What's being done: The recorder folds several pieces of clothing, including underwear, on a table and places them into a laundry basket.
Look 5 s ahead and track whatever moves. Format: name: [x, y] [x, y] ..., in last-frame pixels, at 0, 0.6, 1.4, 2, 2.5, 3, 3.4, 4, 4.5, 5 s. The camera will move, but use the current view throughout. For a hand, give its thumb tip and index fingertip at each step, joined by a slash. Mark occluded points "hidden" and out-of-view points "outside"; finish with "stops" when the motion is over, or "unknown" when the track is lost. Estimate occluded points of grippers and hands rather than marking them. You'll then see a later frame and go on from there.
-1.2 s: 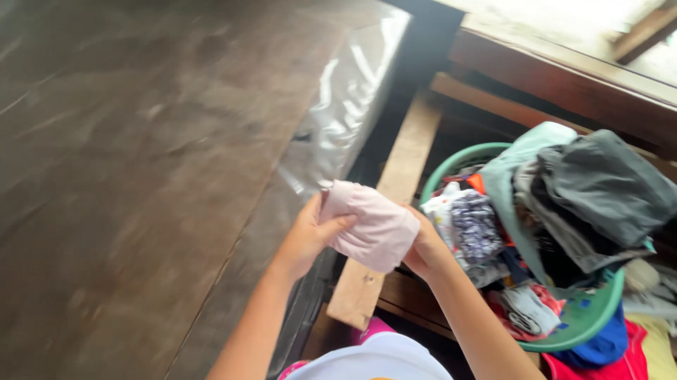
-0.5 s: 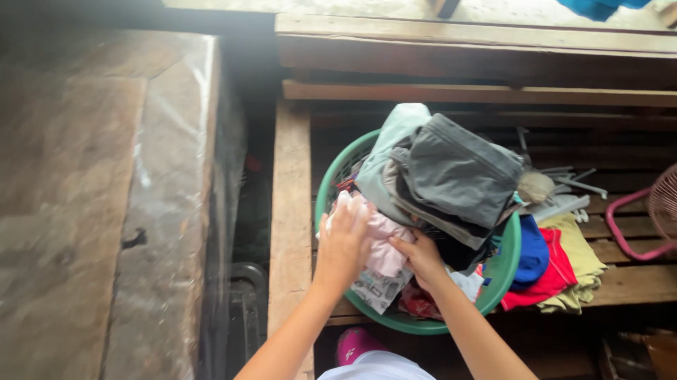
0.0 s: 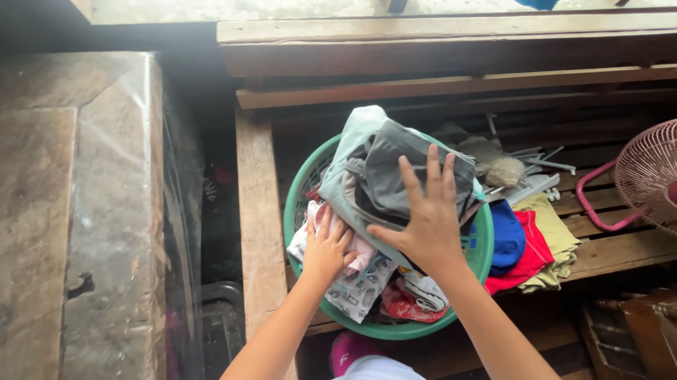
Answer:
folded pale pink underwear: [344, 241] [346, 230] [353, 227] [353, 227] [353, 227] [353, 227] [353, 227] [353, 227] [353, 227] [328, 231]
stack of folded gray and black underwear: [413, 177] [436, 134] [452, 121] [448, 138] [498, 116] [375, 207] [308, 262] [304, 282] [274, 267] [258, 285]
left hand: [358, 255]/[353, 225] [360, 245]/[358, 216] [380, 199]/[386, 188] [387, 178]/[376, 158] [400, 188]/[398, 167] [297, 228]/[315, 224] [261, 245]/[300, 231] [221, 273]/[269, 254] [252, 271]/[257, 260] [236, 292]/[238, 278]
right hand: [370, 229]/[401, 160] [410, 184]/[444, 119] [442, 158]/[464, 115] [422, 174]/[440, 139] [510, 124]/[523, 118] [393, 212]/[415, 207] [325, 282]/[333, 228] [342, 288]/[333, 255] [348, 237]/[346, 246] [346, 239]/[352, 253]

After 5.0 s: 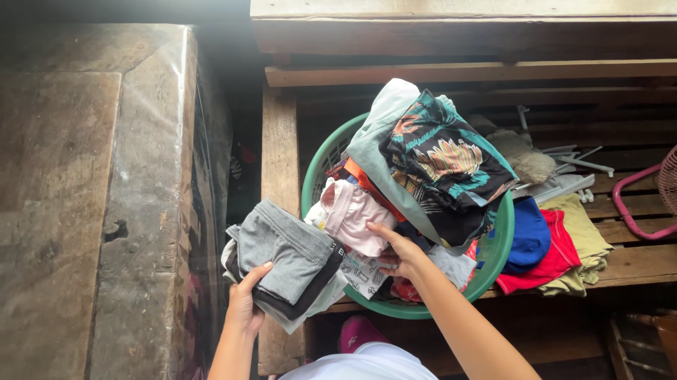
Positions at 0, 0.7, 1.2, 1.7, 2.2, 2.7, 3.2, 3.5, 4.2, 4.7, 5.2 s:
folded pale pink underwear: [357, 216] [358, 205] [370, 190] [363, 215] [373, 223] [389, 221] [380, 224] [389, 225] [402, 227] stops
stack of folded gray and black underwear: [286, 262] [285, 269] [320, 280] [354, 276] [362, 275] [371, 275] stops
stack of folded white and purple patterned underwear: [320, 216] [332, 226] [321, 206] [312, 219] [329, 225] [334, 211] [340, 213] [340, 212] [362, 254] stops
left hand: [265, 267]/[265, 255] [266, 276]/[268, 266] [300, 272]/[301, 259] [337, 236]/[342, 228] [318, 224]/[301, 190] [387, 246]/[382, 180] [383, 253]/[372, 193] [380, 253]/[370, 188] [414, 214]/[417, 160] [389, 179]/[386, 169] [207, 229]/[207, 233]
right hand: [372, 226]/[376, 241] [376, 213]/[366, 215] [396, 210]/[379, 206] [390, 226]/[374, 216] [392, 231]/[382, 221] [390, 238]/[421, 220] [373, 252]/[387, 209] [414, 220]/[421, 198] [415, 203]/[449, 153] [447, 174]/[459, 159] [321, 173]/[321, 186]

